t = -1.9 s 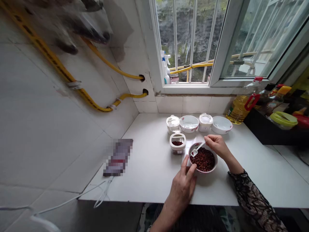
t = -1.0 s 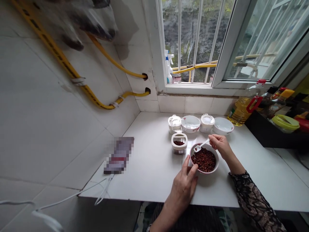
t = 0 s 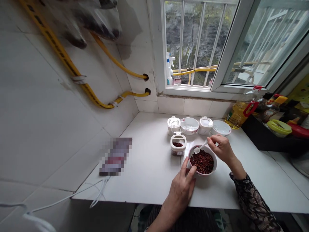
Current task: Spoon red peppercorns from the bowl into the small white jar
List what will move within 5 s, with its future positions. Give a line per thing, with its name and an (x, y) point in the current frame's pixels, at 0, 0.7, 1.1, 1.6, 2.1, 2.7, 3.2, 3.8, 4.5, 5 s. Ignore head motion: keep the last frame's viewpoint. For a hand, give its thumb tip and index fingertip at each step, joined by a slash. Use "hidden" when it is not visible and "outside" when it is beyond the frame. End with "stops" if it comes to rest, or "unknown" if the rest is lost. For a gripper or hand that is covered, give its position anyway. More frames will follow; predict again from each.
small white plastic spoon: (201, 147) (200, 150) (200, 147) (187, 136) (201, 147) (199, 152) (199, 153) (200, 151) (186, 141) (196, 151)
right hand: (207, 138)/(213, 147) (205, 138)/(210, 149) (205, 137)/(210, 148) (194, 133)/(195, 141) (207, 138)/(213, 148) (205, 142)/(212, 151) (204, 142)/(212, 151) (206, 140)/(213, 151) (191, 138)/(192, 145) (199, 141)/(206, 150)

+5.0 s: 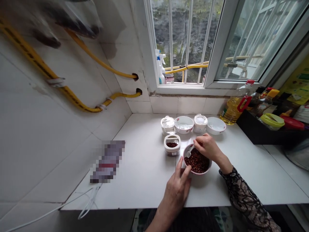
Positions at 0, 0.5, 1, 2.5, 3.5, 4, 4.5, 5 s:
small white plastic spoon: (191, 150) (190, 155) (192, 150) (193, 139) (191, 152) (192, 153) (194, 148) (186, 137)
right hand: (194, 140)/(201, 148) (193, 143)/(200, 150) (196, 139)/(205, 147) (201, 132)/(204, 142) (193, 141)/(202, 149) (194, 141)/(202, 148) (197, 137)/(204, 146) (195, 128)/(196, 139)

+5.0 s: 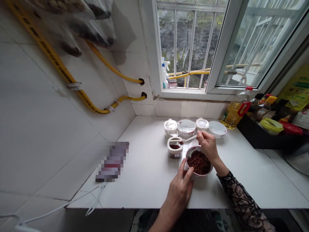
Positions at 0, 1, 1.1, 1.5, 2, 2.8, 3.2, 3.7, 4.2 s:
small white plastic spoon: (188, 139) (195, 152) (196, 151) (194, 155) (193, 155) (195, 152) (195, 150) (183, 143) (196, 149)
right hand: (197, 131)/(198, 141) (199, 141)/(207, 149) (200, 140)/(208, 148) (196, 145)/(204, 153) (195, 145)/(204, 152) (198, 142)/(206, 150) (199, 139)/(207, 149) (189, 141)/(188, 146) (199, 142)/(204, 151)

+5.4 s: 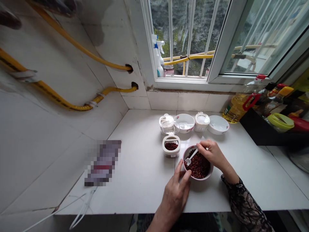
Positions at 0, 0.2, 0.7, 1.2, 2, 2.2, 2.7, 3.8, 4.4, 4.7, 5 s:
small white plastic spoon: (192, 156) (194, 154) (192, 158) (195, 154) (184, 143) (197, 147) (193, 156) (194, 154) (193, 156) (194, 155) (194, 148)
right hand: (196, 143)/(206, 152) (198, 142)/(208, 151) (194, 147)/(202, 156) (199, 142)/(209, 151) (195, 139)/(195, 147) (204, 138)/(208, 149) (197, 143)/(207, 154) (200, 142)/(209, 152) (198, 144)/(207, 154) (199, 143)/(208, 153) (202, 137)/(207, 149)

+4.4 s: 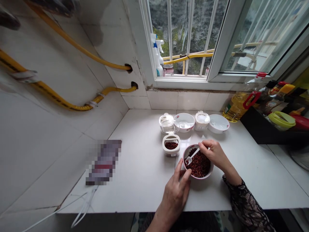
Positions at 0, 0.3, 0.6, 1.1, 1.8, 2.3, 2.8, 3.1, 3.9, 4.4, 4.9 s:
small white plastic spoon: (193, 155) (194, 154) (194, 147) (181, 141) (193, 155) (195, 153) (193, 145) (179, 144) (192, 155) (194, 153) (195, 150)
right hand: (198, 143)/(207, 153) (199, 142)/(208, 151) (201, 135)/(207, 148) (191, 139)/(190, 146) (198, 143)/(206, 153) (201, 141)/(208, 151) (202, 134)/(204, 147) (188, 141)/(188, 147) (195, 144)/(202, 155) (200, 141)/(208, 152) (201, 138)/(208, 150)

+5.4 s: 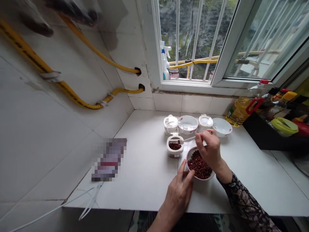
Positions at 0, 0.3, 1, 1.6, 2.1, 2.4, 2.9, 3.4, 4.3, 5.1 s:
small white plastic spoon: (188, 140) (191, 142) (196, 155) (198, 153) (189, 140) (189, 142) (195, 158) (197, 156) (198, 152) (191, 139)
right hand: (196, 135)/(197, 145) (200, 138)/(201, 147) (202, 144)/(209, 155) (204, 142)/(210, 153) (198, 136)/(197, 144) (198, 139)/(198, 146) (198, 148)/(203, 158) (203, 144)/(210, 155) (205, 141)/(211, 153) (201, 135)/(199, 144)

